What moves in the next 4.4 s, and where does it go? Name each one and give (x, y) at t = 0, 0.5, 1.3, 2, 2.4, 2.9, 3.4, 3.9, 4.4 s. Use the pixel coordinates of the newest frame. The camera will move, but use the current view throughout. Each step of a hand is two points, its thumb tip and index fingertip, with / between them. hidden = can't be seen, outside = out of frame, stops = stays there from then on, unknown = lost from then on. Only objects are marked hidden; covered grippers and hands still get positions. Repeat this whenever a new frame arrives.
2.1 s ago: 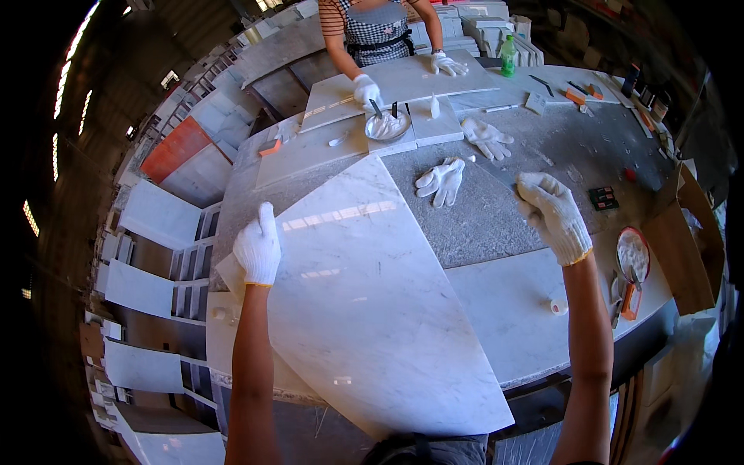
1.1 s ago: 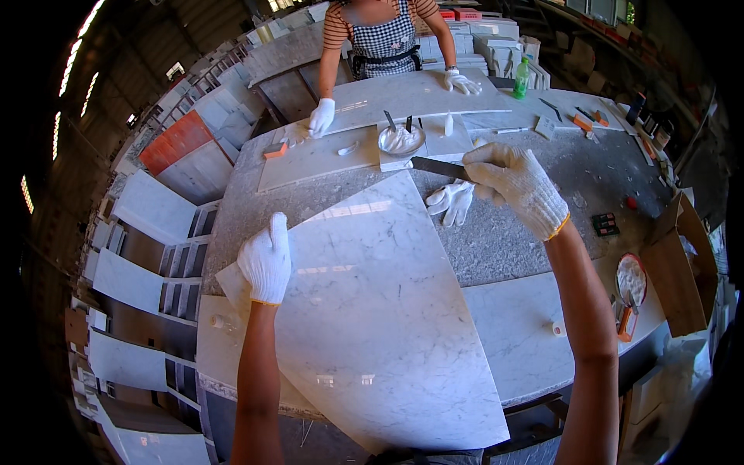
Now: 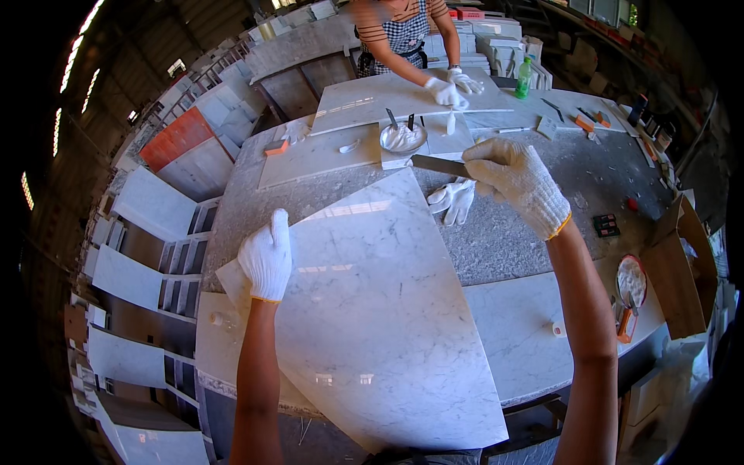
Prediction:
large white marble slab: (378, 314) (377, 315) (377, 316) (378, 316) (377, 314) (363, 327) (363, 325) (370, 320) (383, 320)
flat metal putty blade: (439, 165) (439, 163) (437, 164) (540, 195) (634, 282) (628, 296) (631, 303) stops
small white glue bottle: (558, 329) (558, 329) (558, 329) (558, 329) (558, 329) (558, 329) (558, 329) (573, 302) (487, 172)
left hand: (280, 216)/(278, 240) (279, 214)/(278, 241) (279, 213)/(278, 242) (279, 214)/(278, 239) (277, 209)/(278, 232) (259, 208)/(257, 221) (261, 207)/(258, 217) (278, 207)/(276, 231) (292, 216)/(282, 215)
right hand: (474, 165)/(471, 169) (473, 167)/(471, 167) (475, 163)/(470, 160) (570, 210)/(564, 207) (644, 295)/(643, 292) (636, 298)/(635, 297) (575, 341)/(595, 323) (563, 303)/(571, 292) (502, 184)/(500, 161)

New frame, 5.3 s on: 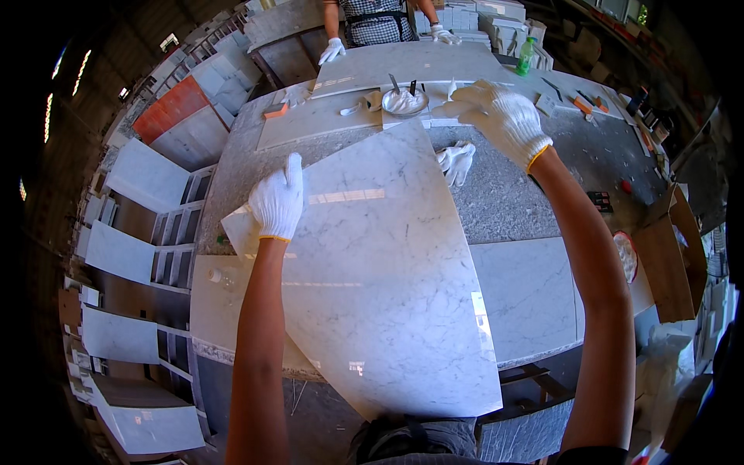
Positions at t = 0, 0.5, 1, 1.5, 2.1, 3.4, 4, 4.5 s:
large white marble slab: (381, 270) (381, 269) (381, 269) (381, 269) (382, 268) (365, 286) (355, 290) (354, 289)
small white glue bottle: (453, 109) (452, 107) (452, 105) (453, 105) (455, 105) (536, 277) stops
left hand: (295, 161)/(287, 181) (293, 161)/(285, 177) (294, 158)/(286, 188) (295, 158)/(286, 187) (293, 158)/(285, 185) (273, 157)/(265, 174) (267, 156)/(261, 169) (265, 155)/(261, 171)
right hand: (468, 111)/(464, 97) (466, 108)/(462, 96) (467, 108)/(463, 93) (466, 105)/(463, 94) (469, 106)/(464, 93) (541, 291)/(562, 285) (620, 275)/(623, 271) (619, 274)/(618, 271)

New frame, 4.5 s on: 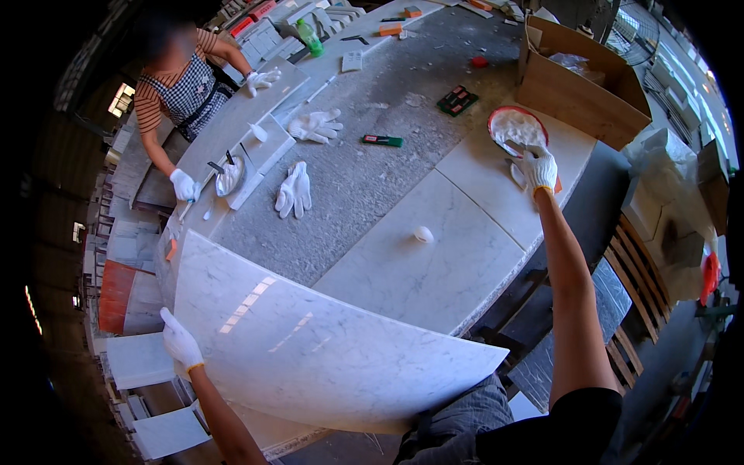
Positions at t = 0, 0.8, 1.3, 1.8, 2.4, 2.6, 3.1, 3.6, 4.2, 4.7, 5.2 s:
large white marble slab: (298, 349) (292, 339) (285, 337) (278, 335) (279, 335) (278, 335) (279, 334) (281, 332) (283, 336) stops
flat metal putty blade: (517, 148) (473, 131) (241, 178) (195, 208) (194, 209) (195, 209) (190, 213) (189, 213) (484, 122) (519, 149) (519, 155)
left hand: (163, 311)/(175, 318) (166, 308)/(183, 320) (175, 309)/(185, 319) (174, 308)/(188, 322) (173, 308)/(189, 324) (173, 308)/(189, 323) (172, 307)/(189, 323) (181, 310)/(176, 309) (172, 308)/(185, 320) stops
right hand: (528, 152)/(527, 148) (492, 138)/(487, 135) (265, 167)/(268, 167) (206, 191)/(215, 187) (208, 191)/(214, 185) (209, 191)/(217, 184) (206, 192)/(212, 186) (208, 190)/(210, 183) (501, 119)/(500, 114) (528, 147)/(528, 144) (448, 249)/(451, 218)

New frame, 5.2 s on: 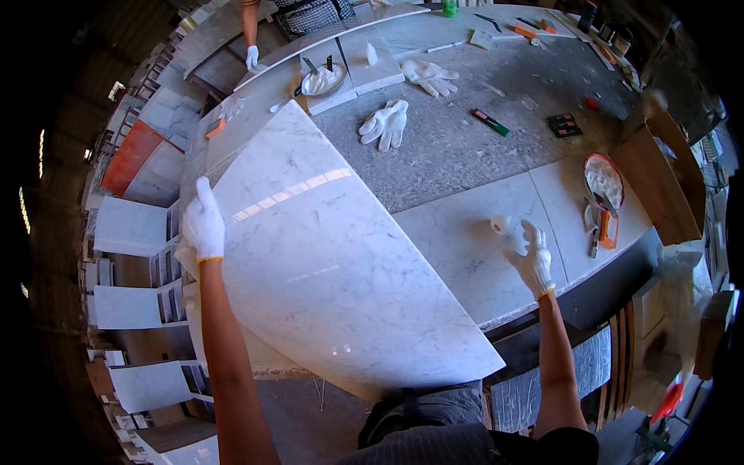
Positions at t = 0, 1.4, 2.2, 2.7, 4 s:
small white glue bottle: (501, 224) (317, 87) (312, 85) (316, 83) (316, 81)
right hand: (508, 249)/(524, 223) (346, 83)/(347, 70) (333, 80)/(336, 73) (331, 77)/(338, 72) (324, 74)/(335, 65)

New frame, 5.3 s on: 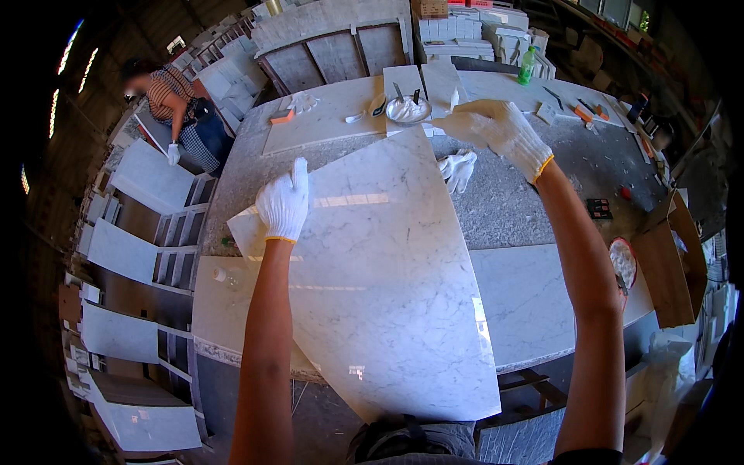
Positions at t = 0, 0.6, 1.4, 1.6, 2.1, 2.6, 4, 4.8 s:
large white marble slab: (384, 273) (383, 274) (380, 281) (377, 287) (373, 286) (374, 281) (375, 283) (388, 285)
small white glue bottle: (457, 123) (548, 268) (549, 291) stops
left hand: (300, 162)/(293, 189) (304, 168)/(293, 182) (305, 171)/(298, 167) (301, 174)/(296, 162) (308, 298)/(282, 286) (273, 305)/(250, 301) (341, 379)/(350, 378) (257, 350)/(262, 350)
right hand: (454, 118)/(458, 108) (547, 269)/(550, 260) (517, 328)/(535, 315) (467, 289)/(489, 259) (460, 256)/(464, 251) (462, 253)/(469, 253) (438, 247)/(442, 244) (513, 295)/(508, 288)

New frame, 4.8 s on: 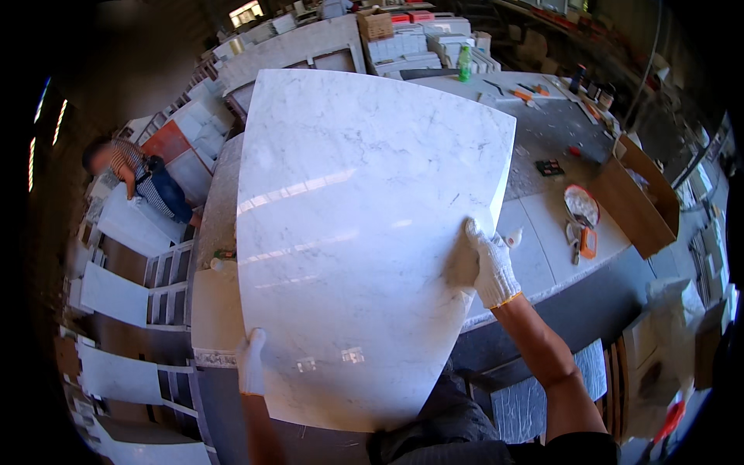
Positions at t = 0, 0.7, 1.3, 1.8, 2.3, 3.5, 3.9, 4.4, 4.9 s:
large white marble slab: (363, 238) (390, 356) (371, 346) (380, 334) (374, 335) (384, 341) (376, 351) (381, 335) (383, 322)
clear plastic bottle with white cap: (227, 270) (227, 270) (227, 270) (227, 270) (227, 270) (254, 231) (259, 222) (250, 228) (250, 228)
left hand: (256, 330)/(261, 333) (291, 329)/(287, 330) (307, 304)/(297, 309) (324, 292)/(310, 301) (320, 292)/(305, 297) (276, 233)/(257, 225) (268, 236)/(244, 227) (253, 407)/(266, 412) (238, 378)/(251, 383)
right hand: (468, 224)/(465, 225) (464, 377)/(459, 381) (468, 366)/(455, 363) (479, 356)/(457, 353) (478, 351)/(453, 349) (483, 358)/(453, 356) (479, 361)/(451, 362) (482, 365)/(460, 368) (466, 358)/(453, 362)

